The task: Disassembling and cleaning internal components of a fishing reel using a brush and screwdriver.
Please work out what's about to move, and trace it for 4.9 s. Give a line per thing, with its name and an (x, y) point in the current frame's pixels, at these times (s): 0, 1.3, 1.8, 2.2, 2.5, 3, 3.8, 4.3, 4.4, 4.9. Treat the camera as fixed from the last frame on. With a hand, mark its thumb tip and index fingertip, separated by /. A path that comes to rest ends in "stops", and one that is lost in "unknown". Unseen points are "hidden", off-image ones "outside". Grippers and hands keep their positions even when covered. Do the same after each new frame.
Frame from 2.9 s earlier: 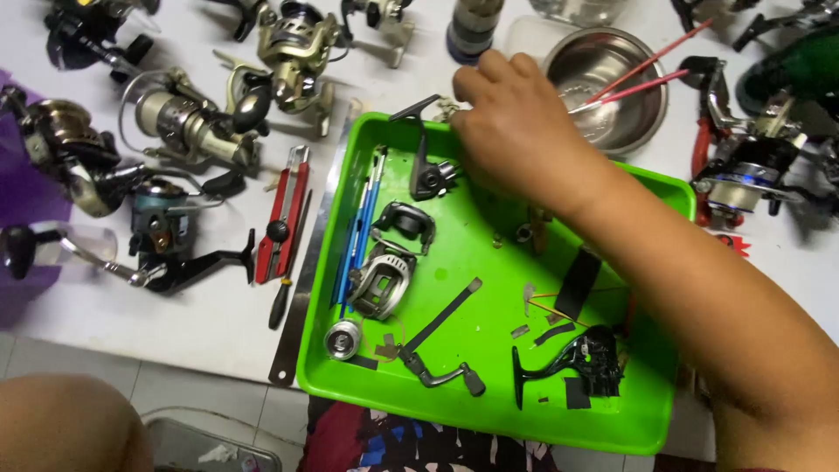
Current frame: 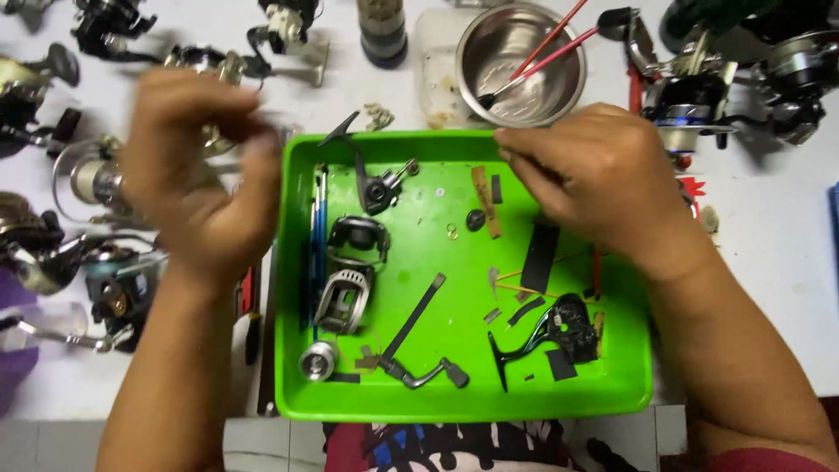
black reel rotor with silver bail wire: (358, 239) (358, 239) (356, 234) (429, 176) (466, 147) (456, 155) (451, 162) (448, 157) stops
left hand: (272, 119)/(271, 102) (255, 162)/(316, 182) (239, 142)/(300, 184) (352, 142)/(331, 41) (485, 226)/(474, 44) (462, 203)/(454, 103) (455, 212)/(447, 113) (453, 208)/(443, 113) (453, 209)/(444, 115) (452, 210)/(445, 107)
right hand: (503, 154)/(506, 149) (383, 196)/(403, 190) (373, 238)/(374, 227) (448, 179)/(446, 170) (485, 154)/(472, 144) (478, 160)/(466, 160) (499, 152)/(491, 137) (493, 153)/(496, 132) (493, 154)/(497, 131) (499, 150)/(501, 120)

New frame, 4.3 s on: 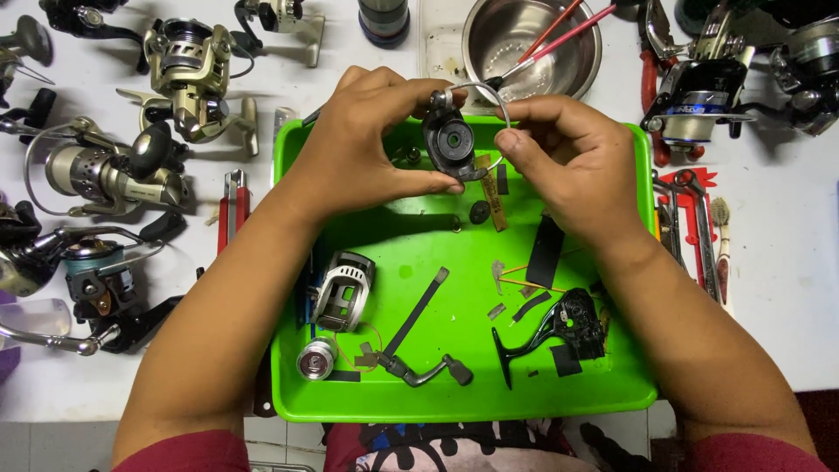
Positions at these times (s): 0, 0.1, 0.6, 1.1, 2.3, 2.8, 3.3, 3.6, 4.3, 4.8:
black reel rotor with silver bail wire: (454, 140) (454, 140) (453, 138) (459, 168) (458, 155) (446, 115) (445, 130) stops
left hand: (458, 196)/(450, 91) (459, 196)/(451, 93) (458, 197)/(452, 85) (451, 227)/(465, 125) (458, 215)/(467, 76) (439, 124)/(472, 95) (418, 86)/(452, 166) (423, 91)/(453, 175) stops
right hand: (503, 136)/(506, 113) (503, 137)/(508, 112) (510, 132)/(513, 100) (510, 144)/(510, 136) (514, 145)/(507, 116) (464, 178)/(488, 80) (465, 168)/(473, 122) (465, 172)/(475, 131) stops

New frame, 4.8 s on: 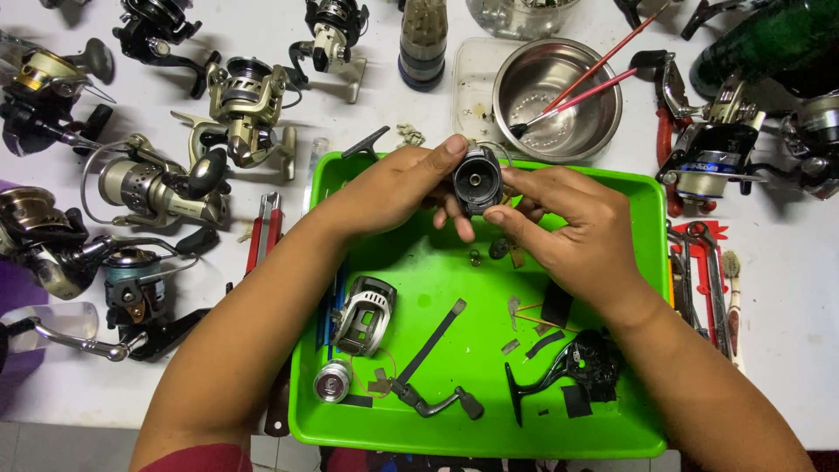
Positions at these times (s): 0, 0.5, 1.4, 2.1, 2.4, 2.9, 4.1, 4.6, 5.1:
black reel rotor with silver bail wire: (477, 180) (476, 180) (478, 179) (478, 179) (479, 181) (480, 183) (523, 248) (532, 253) (538, 250)
left hand: (461, 145)/(481, 210) (461, 144)/(480, 212) (464, 154)/(490, 201) (465, 156)/(481, 208) (467, 159)/(479, 210) (468, 159)/(482, 210) (496, 189)/(494, 194) (525, 302)/(530, 242) (528, 301)/(534, 247)
right hand: (492, 213)/(502, 176) (490, 214)/(502, 175) (494, 210)/(504, 174) (491, 211)/(505, 166) (493, 215)/(500, 165) (493, 213)/(509, 182) (499, 289)/(527, 210) (507, 292)/(539, 218) (505, 290)/(545, 218)

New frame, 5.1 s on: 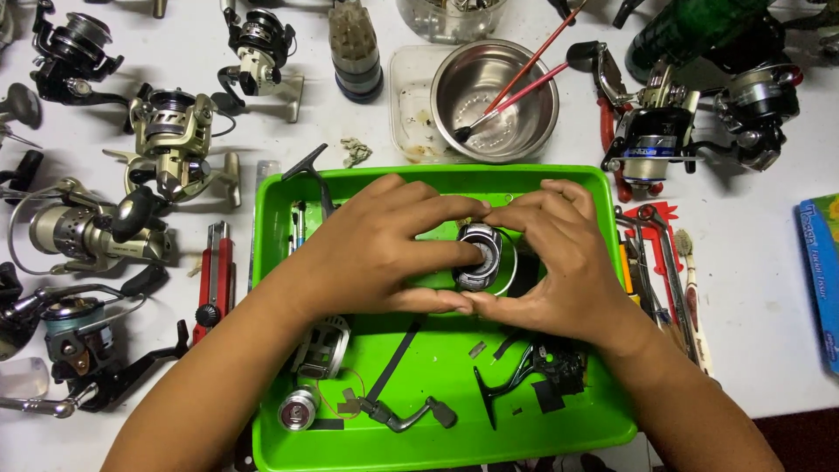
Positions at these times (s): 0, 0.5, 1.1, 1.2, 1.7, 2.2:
black reel rotor with silver bail wire: (480, 257) (480, 257) (510, 234) (535, 224) (379, 272) (372, 309)
left hand: (476, 309)/(476, 254) (463, 294)/(471, 239) (419, 221)/(442, 198) (413, 225)/(433, 195) (316, 256)/(323, 213) (350, 252)/(358, 206)
right hand: (459, 298)/(488, 222) (463, 292)/(486, 218) (487, 269)/(525, 191) (508, 255)/(558, 178) (378, 309)/(387, 231) (416, 289)/(416, 209)

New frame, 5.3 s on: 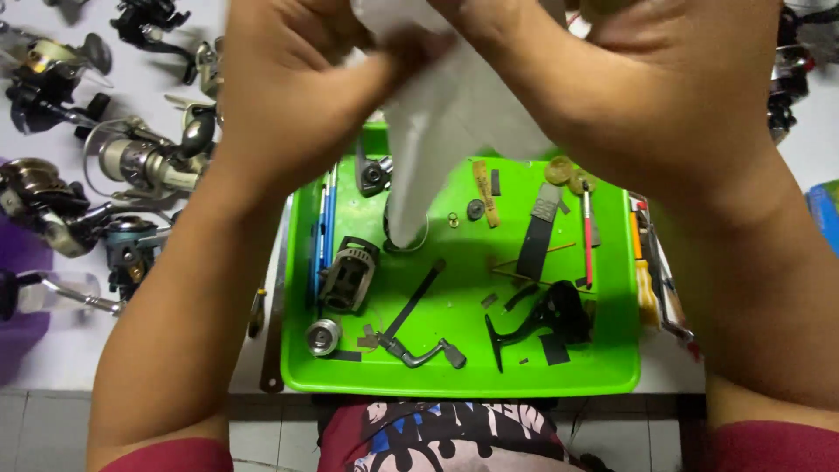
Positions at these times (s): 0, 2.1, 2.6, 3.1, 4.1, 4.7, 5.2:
white tissue: (439, 111) (758, 221) (730, 212) stops
left hand: (444, 38)/(435, 18) (294, 113)/(295, 104) (347, 153)/(353, 137) (371, 172)/(380, 157) (364, 166)/(371, 158) (358, 164)/(365, 156) (356, 163)/(364, 153)

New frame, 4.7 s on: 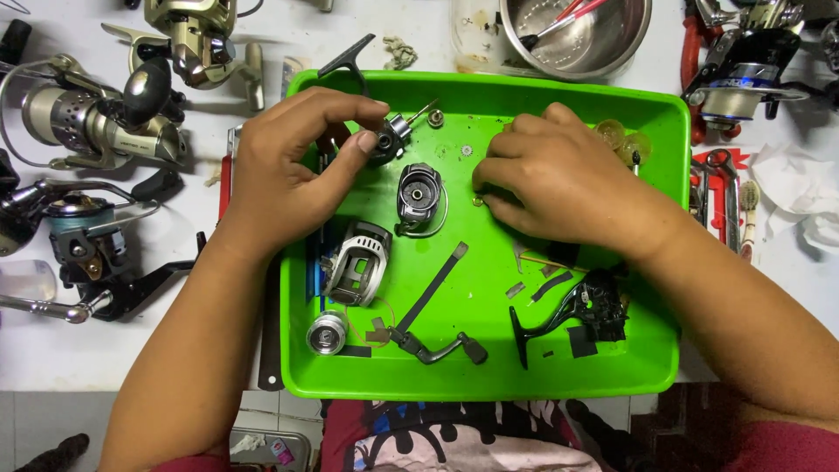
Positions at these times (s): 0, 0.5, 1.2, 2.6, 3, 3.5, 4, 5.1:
left hand: (371, 132)/(380, 120) (368, 128)/(378, 114) (341, 107)/(347, 84) (346, 117)/(356, 103) (347, 121)/(360, 107) (348, 126)/(363, 112) (349, 129)/(364, 116) (358, 135)/(373, 119)
right hand: (486, 203)/(478, 184) (571, 169)/(566, 148) (587, 175)/(579, 168) (579, 181)/(573, 172) (617, 162)/(610, 154) (611, 164)/(602, 154) (603, 171)/(598, 156) (606, 175)/(600, 153)

